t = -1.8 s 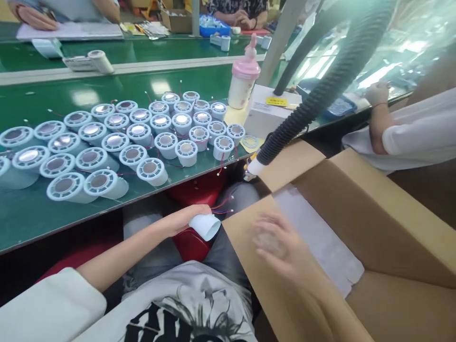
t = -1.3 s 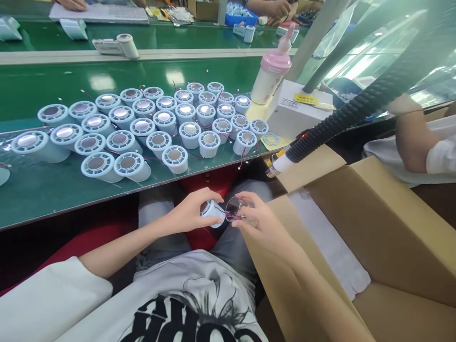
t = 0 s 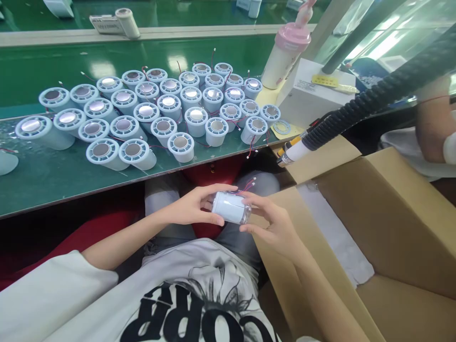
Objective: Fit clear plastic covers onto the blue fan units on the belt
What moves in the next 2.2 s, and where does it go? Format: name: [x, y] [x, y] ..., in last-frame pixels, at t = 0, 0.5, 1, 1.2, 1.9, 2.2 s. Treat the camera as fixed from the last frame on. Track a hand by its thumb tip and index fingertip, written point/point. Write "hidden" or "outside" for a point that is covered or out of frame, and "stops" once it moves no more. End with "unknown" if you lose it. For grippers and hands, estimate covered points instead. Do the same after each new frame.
light blue fan unit: [229, 207] [228, 213] [230, 216] stops
clear plastic cover: [236, 209] [234, 214] [236, 218] stops
left hand: [225, 224]/[238, 189] [222, 234]/[239, 195] [219, 239]/[240, 197] [218, 237]/[239, 198] [215, 238]/[237, 199] [217, 236]/[236, 200]
right hand: [240, 227]/[242, 203] [240, 231]/[240, 205] [245, 221]/[242, 205] [246, 212]/[242, 207] [244, 197]/[229, 229] [245, 197]/[233, 235]

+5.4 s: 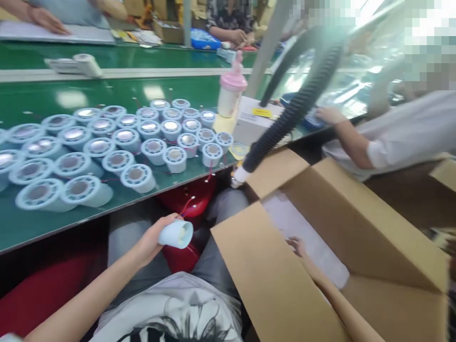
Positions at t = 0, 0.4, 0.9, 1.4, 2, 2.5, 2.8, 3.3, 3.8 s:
light blue fan unit: [176, 234] [166, 252] [163, 252] [162, 250] [155, 265] [158, 266] [160, 264] [161, 260] [164, 258]
clear plastic cover: hidden [200, 234] [168, 255] [169, 251] [162, 265] [165, 266] [167, 264] [169, 260] [171, 258]
left hand: [178, 216]/[182, 223] [180, 234]/[184, 238] [171, 274]/[185, 231] [168, 263]/[182, 221] [161, 291]/[179, 231] [159, 294]/[178, 233] [159, 293]/[177, 235] [158, 291]/[177, 230] [161, 285]/[177, 235]
right hand: [292, 238]/[294, 239] [206, 248]/[194, 230] [185, 236]/[190, 247] [188, 262]/[181, 240] [182, 275]/[183, 241] [186, 255]/[190, 239] [189, 240]/[191, 244] [189, 228]/[181, 249] [196, 224]/[182, 271]

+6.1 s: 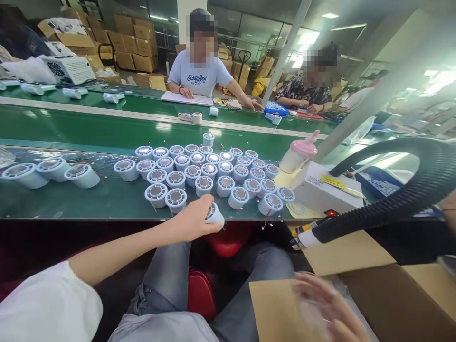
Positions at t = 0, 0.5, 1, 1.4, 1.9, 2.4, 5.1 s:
light blue fan unit: [214, 216] [225, 263] [235, 270] [236, 270] [237, 275] [239, 279] [225, 142]
clear plastic cover: [313, 306] [246, 273] [241, 275] [242, 274] [243, 279] [244, 283] [225, 144]
left hand: [221, 224]/[216, 209] [234, 269]/[237, 259] [230, 294]/[248, 257] [231, 288]/[246, 252] [227, 302]/[248, 257] [226, 305]/[249, 260] [208, 172]/[187, 168]
right hand: [332, 310]/[305, 276] [240, 285]/[236, 279] [259, 263]/[253, 274] [243, 298]/[246, 269] [247, 301]/[251, 269] [253, 286]/[252, 272] unknown

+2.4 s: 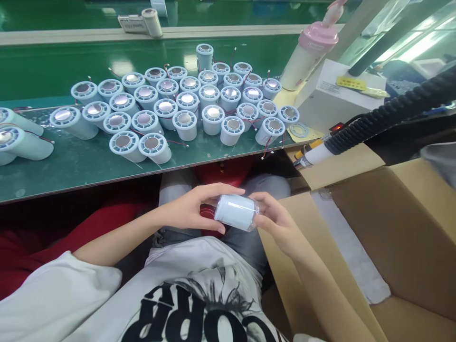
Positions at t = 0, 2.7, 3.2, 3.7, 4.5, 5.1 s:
light blue fan unit: [235, 212] [191, 41] stops
clear plastic cover: [242, 214] [192, 46] stops
light blue fan unit: [155, 147] [155, 147] [175, 165] [212, 206] [220, 197] [225, 197]
clear plastic cover: hidden hidden [282, 215] [244, 191] [234, 200] [233, 199]
left hand: [225, 235]/[245, 192] [177, 102]/[147, 104] [180, 153]/[179, 155] [225, 192]/[227, 201] [229, 206]/[230, 188] [226, 215]/[233, 183]

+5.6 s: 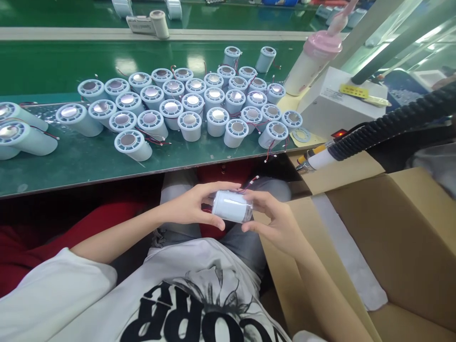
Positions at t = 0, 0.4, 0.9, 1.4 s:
right hand: [240, 226]/[243, 199] [245, 223]/[246, 199] [248, 205]/[245, 201] [250, 193]/[236, 211]

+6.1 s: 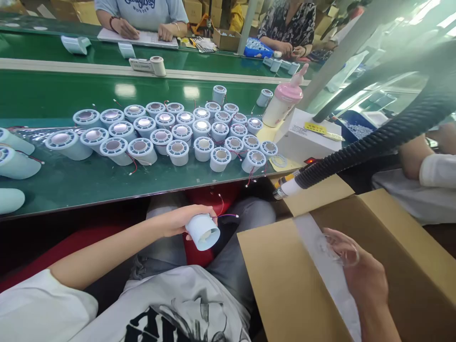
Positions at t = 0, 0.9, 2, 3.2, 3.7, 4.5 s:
light blue fan unit: [203, 231] [221, 230] [232, 248] [236, 237] [268, 203] [254, 246]
clear plastic cover: hidden [233, 233] [238, 251] [242, 241] [270, 208] [262, 251]
left hand: [214, 209]/[216, 225] [223, 255]/[233, 220] [197, 226]/[216, 193] [225, 255]/[243, 212] [270, 202]/[273, 189] [242, 264]/[268, 232]

